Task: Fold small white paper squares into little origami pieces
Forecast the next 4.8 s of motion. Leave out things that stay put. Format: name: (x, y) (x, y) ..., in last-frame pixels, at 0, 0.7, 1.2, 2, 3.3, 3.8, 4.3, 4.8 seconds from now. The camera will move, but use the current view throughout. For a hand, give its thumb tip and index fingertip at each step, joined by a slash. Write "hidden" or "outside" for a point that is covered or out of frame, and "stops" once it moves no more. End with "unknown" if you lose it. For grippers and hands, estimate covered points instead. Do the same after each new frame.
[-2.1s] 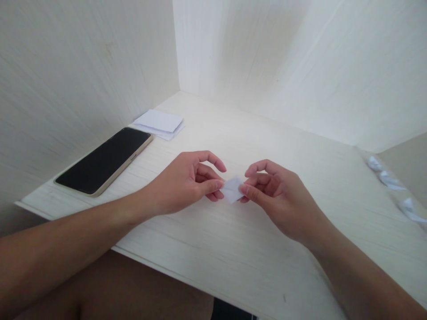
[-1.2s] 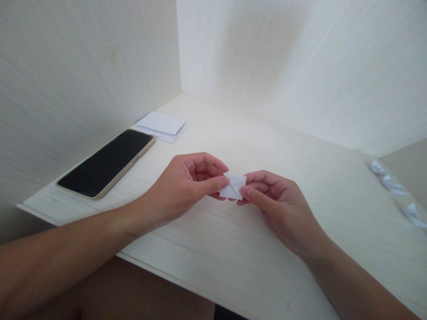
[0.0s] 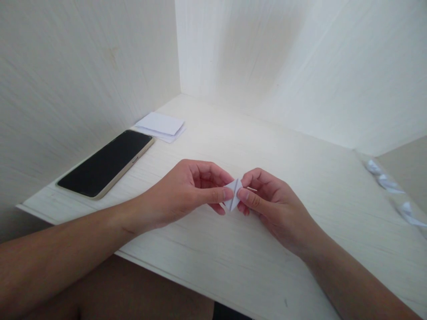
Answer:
small white origami paper boat: (233, 195) (235, 188) (237, 189) (238, 191) (234, 187) (234, 185) (233, 187) (227, 188)
left hand: (242, 194)/(236, 189) (239, 189)/(239, 189) (236, 189)/(244, 193) (242, 196)/(233, 186) (234, 188)/(227, 179) (238, 190)/(227, 182) (234, 194)/(233, 185) (236, 194)/(239, 186)
right hand: (235, 189)/(242, 191) (236, 185)/(235, 187) (234, 188)/(234, 186) (239, 183)/(236, 182) (229, 187)/(229, 198) (227, 192)/(222, 197) (232, 192)/(230, 211) (239, 193)/(224, 195)

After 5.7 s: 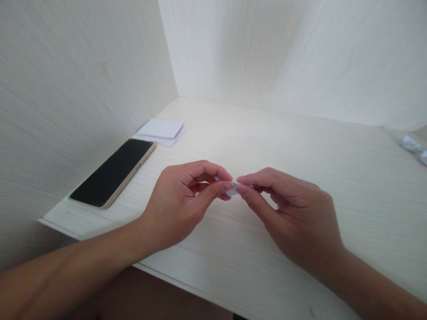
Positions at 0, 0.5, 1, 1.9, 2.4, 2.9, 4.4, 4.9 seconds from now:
small white origami paper boat: (233, 188) (234, 191) (234, 189) (234, 188) (234, 190) (234, 189) (239, 179) (241, 176)
left hand: (236, 185)/(233, 184) (237, 189)/(236, 189) (236, 187)/(235, 187) (236, 183)/(234, 189) (236, 185)/(235, 192) (230, 184)/(232, 192) (230, 179)/(238, 174) (232, 171)/(238, 165)
right hand: (237, 185)/(234, 189) (240, 185)/(237, 194) (241, 184)/(239, 194) (241, 184)/(238, 195) (240, 185)/(238, 196) (241, 185)/(238, 193) (250, 174)/(244, 179) (253, 172)/(249, 181)

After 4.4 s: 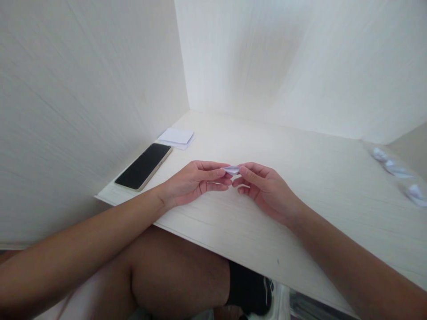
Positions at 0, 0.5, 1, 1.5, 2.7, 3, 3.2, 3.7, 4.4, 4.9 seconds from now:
small white origami paper boat: (232, 172) (234, 169) (235, 170) (234, 174) (231, 179) (230, 184) (230, 186) (230, 185) (228, 184) (229, 180)
left hand: (227, 172)/(232, 169) (228, 167)/(233, 163) (230, 168)/(231, 162) (230, 172)/(232, 166) (229, 180)/(230, 172) (228, 185)/(231, 175) (229, 186)/(232, 177) (228, 186)/(229, 178) (234, 184)/(229, 178) (233, 180)/(229, 173)
right hand: (238, 167)/(236, 172) (240, 166)/(239, 173) (241, 167)/(240, 172) (239, 172)/(240, 176) (232, 180)/(236, 181) (232, 186)/(234, 184) (231, 188)/(234, 186) (232, 186)/(235, 185) (225, 184)/(231, 184) (228, 178)/(230, 179)

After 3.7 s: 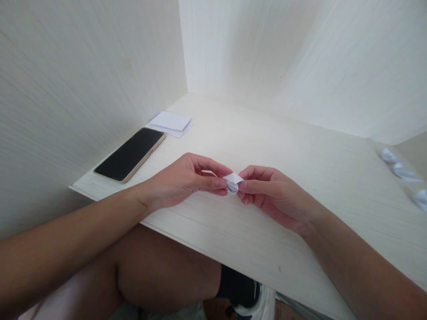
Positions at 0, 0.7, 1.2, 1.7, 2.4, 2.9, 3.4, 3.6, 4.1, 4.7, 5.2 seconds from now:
small white origami paper boat: (233, 182) (230, 181) (231, 176) (236, 175) (242, 166) (242, 169) (239, 172) (238, 172) (237, 167) (237, 163) (244, 182)
left hand: (229, 184)/(232, 174) (237, 181)/(231, 174) (235, 176)/(231, 168) (235, 171)/(236, 168) (243, 167)/(240, 157) (246, 168)/(242, 163) (238, 176)/(237, 168) (237, 173)/(237, 167) (235, 166)/(235, 161) (235, 167)/(237, 154) (238, 182)/(242, 181)
right hand: (235, 184)/(239, 183) (227, 182)/(232, 181) (230, 174)/(232, 175) (239, 172)/(235, 172) (247, 165)/(248, 162) (238, 169)/(245, 163) (238, 174)/(239, 171) (238, 173)/(240, 171) (240, 168)/(236, 169) (246, 164)/(240, 164) (244, 173)/(244, 174)

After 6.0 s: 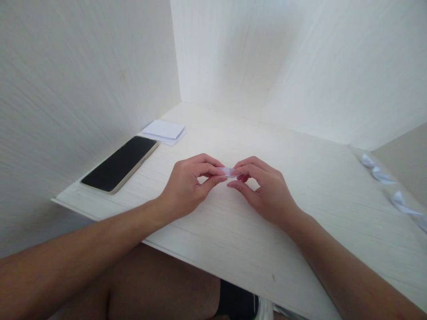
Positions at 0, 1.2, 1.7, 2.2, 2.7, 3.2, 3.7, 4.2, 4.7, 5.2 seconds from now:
small white origami paper boat: (230, 172) (223, 175) (223, 173) (225, 179) (222, 180) (222, 185) (222, 183) (225, 188) (226, 191) (234, 189)
left hand: (226, 176)/(227, 177) (230, 182)/(228, 172) (231, 181)/(230, 172) (231, 188)/(230, 180) (229, 185)/(230, 181) (224, 187)/(227, 186) (227, 185)/(226, 185) (228, 188)/(228, 190) (230, 191)/(230, 192) (231, 193)/(235, 187)
right hand: (232, 178)/(232, 179) (241, 176)/(230, 182) (241, 174)/(232, 177) (241, 178)/(230, 183) (236, 177)/(230, 184) (229, 185)/(226, 190) (228, 184)/(223, 189) (229, 189)/(233, 193) (232, 191)/(235, 193) (233, 180)/(237, 175)

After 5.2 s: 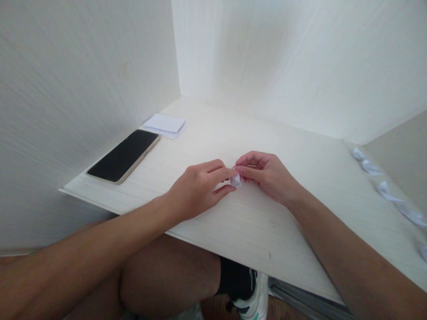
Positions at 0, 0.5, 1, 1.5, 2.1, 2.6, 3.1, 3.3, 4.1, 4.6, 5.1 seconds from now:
small white origami paper boat: (236, 178) (239, 184) (309, 196) (423, 274) (426, 246) outside hidden hidden hidden hidden hidden
left hand: (232, 182)/(236, 176) (227, 193)/(236, 174) (223, 201)/(225, 190) (216, 202)/(220, 194) (216, 194)/(220, 191) (216, 193)/(220, 193) (217, 194)/(219, 197) (217, 202)/(219, 204) (218, 202)/(216, 206) (217, 201)/(213, 206) (216, 198)/(212, 207)
right hand: (234, 169)/(238, 166) (238, 174)/(239, 168) (321, 185)/(325, 182) outside outside outside (203, 149)/(203, 144) (168, 125)/(171, 118) stops

